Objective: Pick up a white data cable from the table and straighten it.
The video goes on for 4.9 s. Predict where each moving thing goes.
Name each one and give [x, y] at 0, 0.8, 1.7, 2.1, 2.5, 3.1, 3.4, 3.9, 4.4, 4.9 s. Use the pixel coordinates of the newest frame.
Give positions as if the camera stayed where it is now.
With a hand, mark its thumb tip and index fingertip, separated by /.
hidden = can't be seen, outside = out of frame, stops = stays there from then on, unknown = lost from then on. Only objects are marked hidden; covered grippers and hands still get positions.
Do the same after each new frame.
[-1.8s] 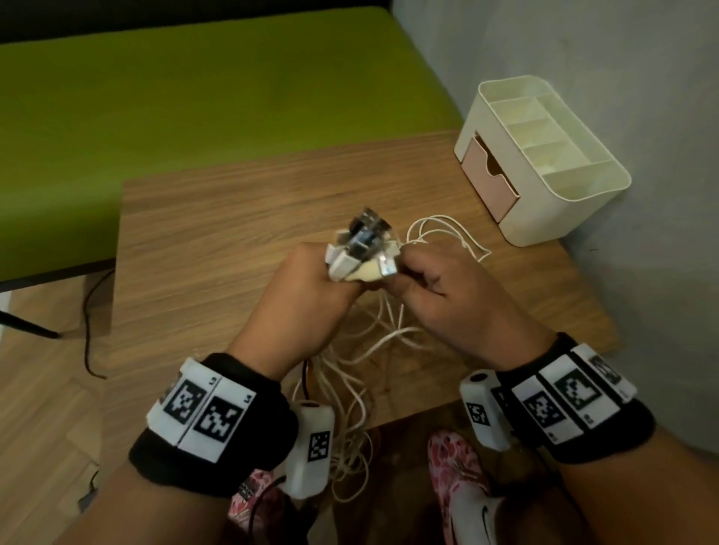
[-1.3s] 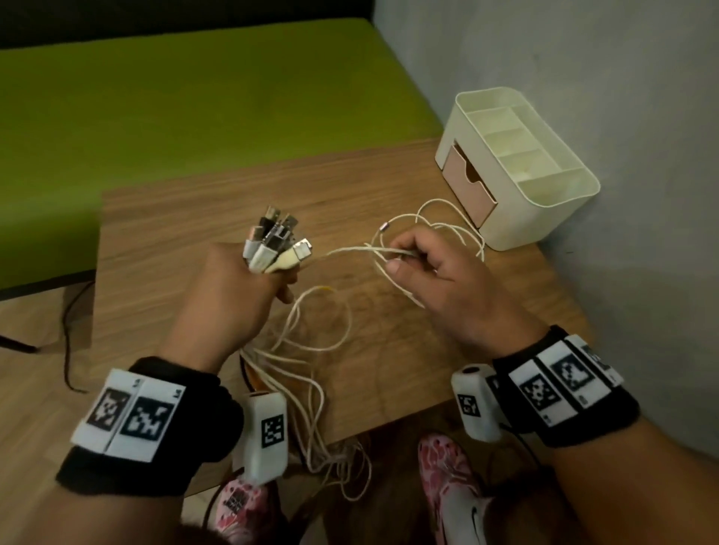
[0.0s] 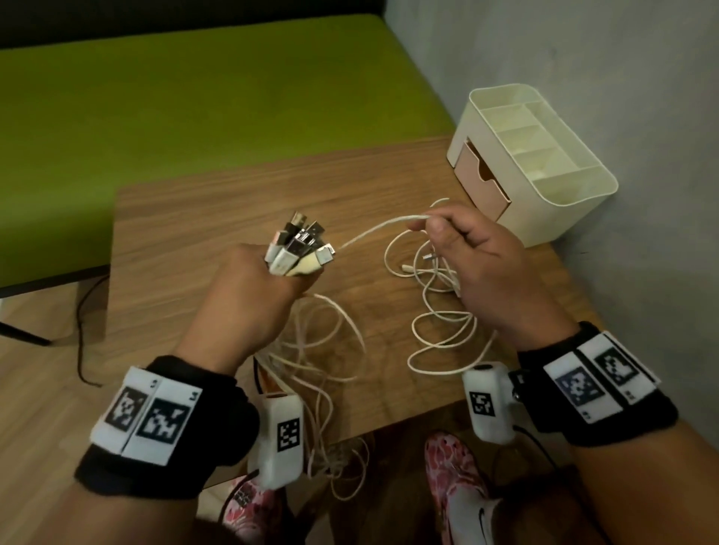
bundle of USB cables: [298, 251] [354, 299] [341, 409] [437, 467] [438, 458] [382, 281] [377, 290] [371, 280] stops
white data cable: [443, 243] [443, 243] [443, 243] [443, 243] [443, 243] [446, 286] [440, 284] stops
left hand: [321, 267]/[312, 278] [396, 314]/[402, 347] [412, 392]/[426, 463] [432, 478]/[432, 520] [459, 468]/[456, 489] [407, 298]/[389, 322] [403, 304]/[386, 335] [399, 291]/[387, 322] [398, 287]/[386, 317] [398, 285]/[386, 316]
right hand: [428, 218]/[408, 222] [500, 491]/[505, 480] outside/[460, 520] [432, 524]/[420, 395] [447, 508]/[422, 419] [462, 306]/[461, 293] [445, 277]/[448, 280] [433, 240]/[438, 251] [427, 241]/[424, 232] [426, 247]/[432, 228]

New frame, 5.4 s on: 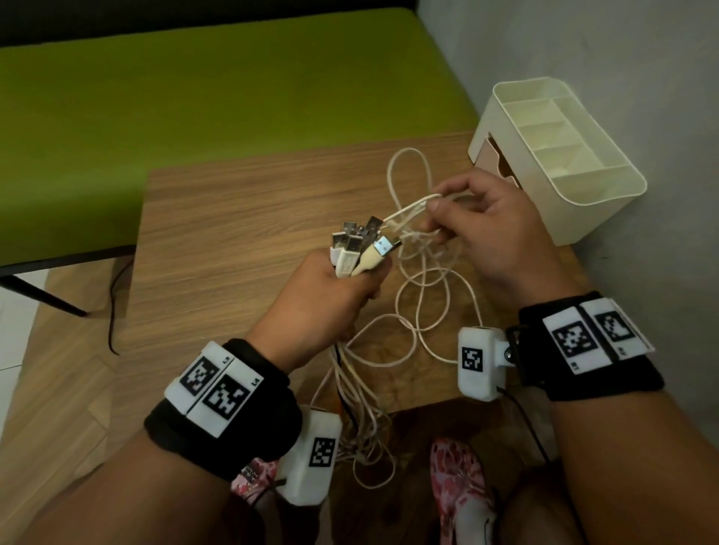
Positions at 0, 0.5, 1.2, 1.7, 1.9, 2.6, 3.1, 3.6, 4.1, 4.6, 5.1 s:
bundle of USB cables: [357, 251] [331, 231] [317, 220] [328, 219] [289, 205] [294, 204] [372, 247] [298, 213] [317, 221] [287, 208] [315, 220]
white data cable: [425, 253] [424, 262] [400, 262] [387, 277] [381, 272] [396, 261] [419, 278] [414, 199] [405, 214] [379, 218] [387, 234]
left hand: [388, 259]/[376, 295] [364, 236]/[355, 258] [353, 217]/[354, 243] [372, 214]/[378, 246] [322, 189]/[334, 226] [332, 194]/[310, 231] [406, 276]/[392, 280] [328, 233]/[328, 243] [361, 212]/[345, 246] [335, 196]/[302, 237] [350, 230]/[345, 238]
right hand: [431, 201]/[432, 197] [439, 225]/[447, 227] [423, 243]/[423, 248] [383, 275]/[387, 284] [386, 290]/[403, 297] [420, 223]/[438, 243] [399, 251]/[411, 252] [433, 232]/[432, 244] [439, 225]/[434, 244] [432, 230]/[419, 224] [417, 244]/[412, 243]

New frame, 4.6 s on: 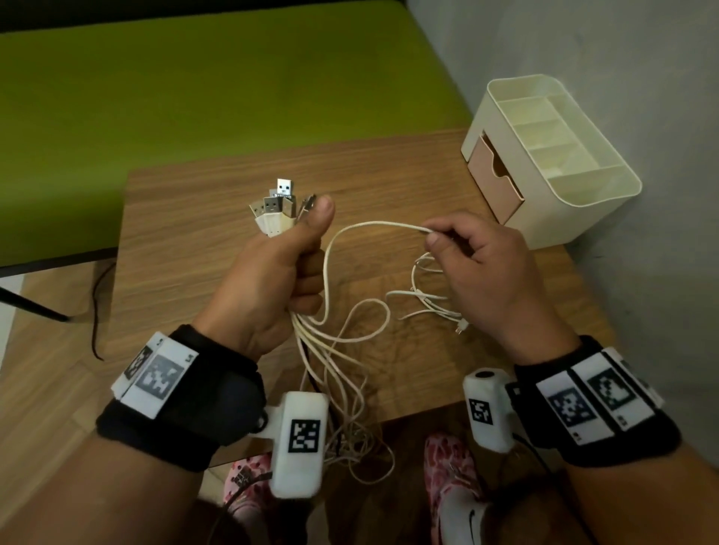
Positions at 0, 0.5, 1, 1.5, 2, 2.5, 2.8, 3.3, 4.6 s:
bundle of USB cables: [279, 214] [308, 224] [352, 238] [306, 232] [276, 208] [309, 217] [305, 227] [259, 204] [280, 217]
white data cable: [376, 224] [385, 239] [389, 302] [385, 231] [381, 226] [392, 231] [394, 222] [383, 226] [387, 219]
left hand: [330, 200]/[295, 244] [345, 234]/[339, 242] [381, 245]/[373, 267] [325, 247]/[323, 250] [323, 221]/[321, 237] [350, 224]/[344, 242] [328, 242]/[335, 254] [302, 227]/[300, 232] [312, 233]/[318, 245]
right hand: [429, 233]/[416, 227] [414, 248]/[408, 246] [382, 256]/[381, 257] [412, 237]/[415, 256] [424, 235]/[425, 249] [413, 246]/[413, 251] [445, 212]/[442, 206] [459, 230]/[462, 232] [442, 219]/[442, 222]

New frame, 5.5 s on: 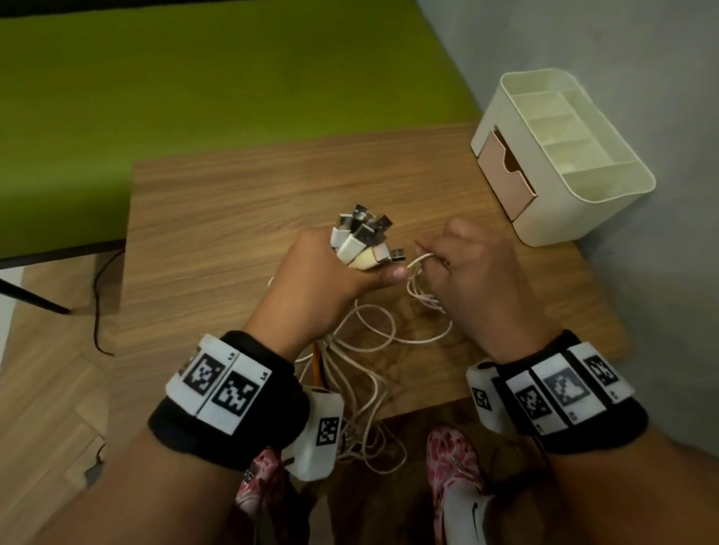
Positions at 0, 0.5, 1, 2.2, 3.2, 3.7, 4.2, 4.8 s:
bundle of USB cables: [362, 242] [283, 196] [261, 188] [349, 229] [330, 223] [291, 241] [277, 267] [268, 268]
white data cable: [418, 281] [384, 246] [387, 258] [395, 273] [400, 299] [384, 420] outside outside
left hand: [409, 273]/[384, 258] [341, 209]/[343, 217] [310, 199]/[317, 208] [367, 237]/[367, 235] [375, 237]/[382, 248] [361, 237]/[348, 293] [370, 269]/[343, 338] [332, 263]/[309, 315]
right hand: [428, 251]/[417, 239] [427, 233]/[423, 222] [437, 259]/[436, 245] [416, 248]/[408, 243] [407, 272]/[409, 283] [509, 514]/[486, 383] [387, 532]/[407, 543] [360, 488]/[344, 445]

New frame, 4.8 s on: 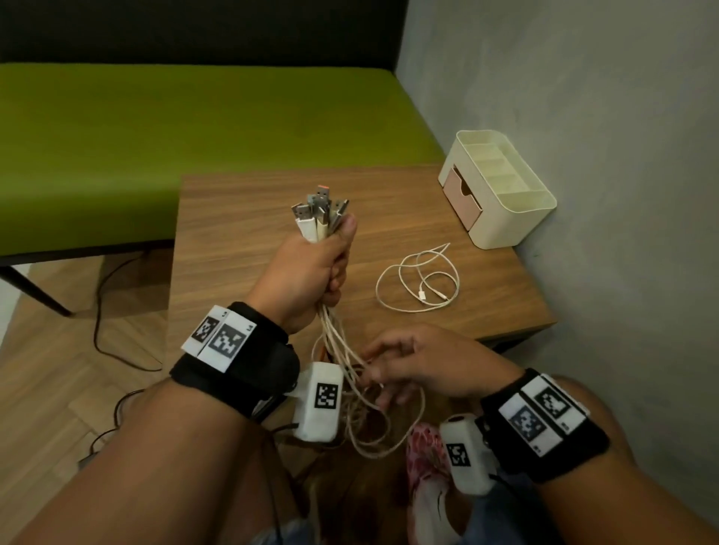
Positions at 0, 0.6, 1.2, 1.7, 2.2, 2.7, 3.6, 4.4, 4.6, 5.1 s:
bundle of USB cables: [319, 219] [354, 237] [354, 234] [349, 229] [349, 230] [351, 230] [345, 222] [336, 214] [304, 202] [319, 202]
white data cable: [419, 281] [404, 283] [416, 300] [410, 262] [405, 278] [391, 287] [386, 250] [381, 261] [369, 262] [399, 268]
left hand: [355, 220]/[342, 246] [377, 250]/[369, 259] [375, 247]/[365, 254] [371, 244]/[358, 252] [372, 244]/[360, 251] [374, 245]/[361, 251] [369, 228]/[372, 242] [361, 222]/[360, 232] [326, 201]/[338, 212] [347, 210]/[336, 218]
right hand: [366, 369]/[353, 350] [400, 281]/[395, 272] [419, 278]/[406, 257] [443, 236]/[442, 231] [433, 264]/[423, 261] [408, 277]/[412, 280] [382, 240]/[382, 227] [369, 281]/[376, 273] [365, 289]/[379, 299] [399, 269]/[403, 271]

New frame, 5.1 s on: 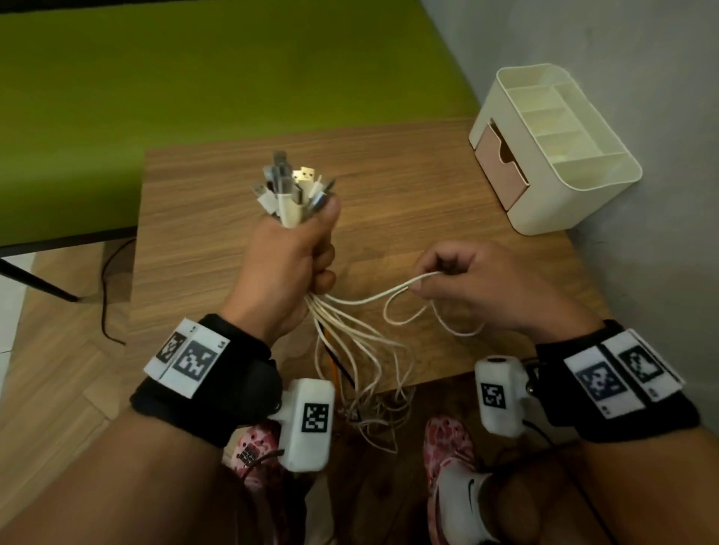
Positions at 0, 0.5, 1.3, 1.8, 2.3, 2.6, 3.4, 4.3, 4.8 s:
bundle of USB cables: [290, 196] [358, 230] [283, 203] [378, 263] [275, 200] [294, 207] [304, 213] [388, 262] [358, 245]
white data cable: [404, 294] [419, 318] [426, 263] [427, 315] [433, 267] [390, 297] [399, 298] [430, 320] [409, 314]
left hand: [333, 203]/[315, 217] [408, 260]/[391, 259] [326, 211]/[309, 219] [394, 276]/[385, 286] [308, 215]/[306, 223] [324, 221]/[316, 233] [326, 228]/[317, 235] [410, 293]/[409, 291] [374, 259]/[365, 271]
right hand: [408, 284]/[414, 286] [399, 259]/[401, 259] [421, 254]/[424, 271] [406, 270]/[402, 282] [445, 303]/[450, 308] [424, 315]/[424, 318] [430, 283]/[433, 271] [425, 272]/[441, 258] [441, 334]/[438, 334]

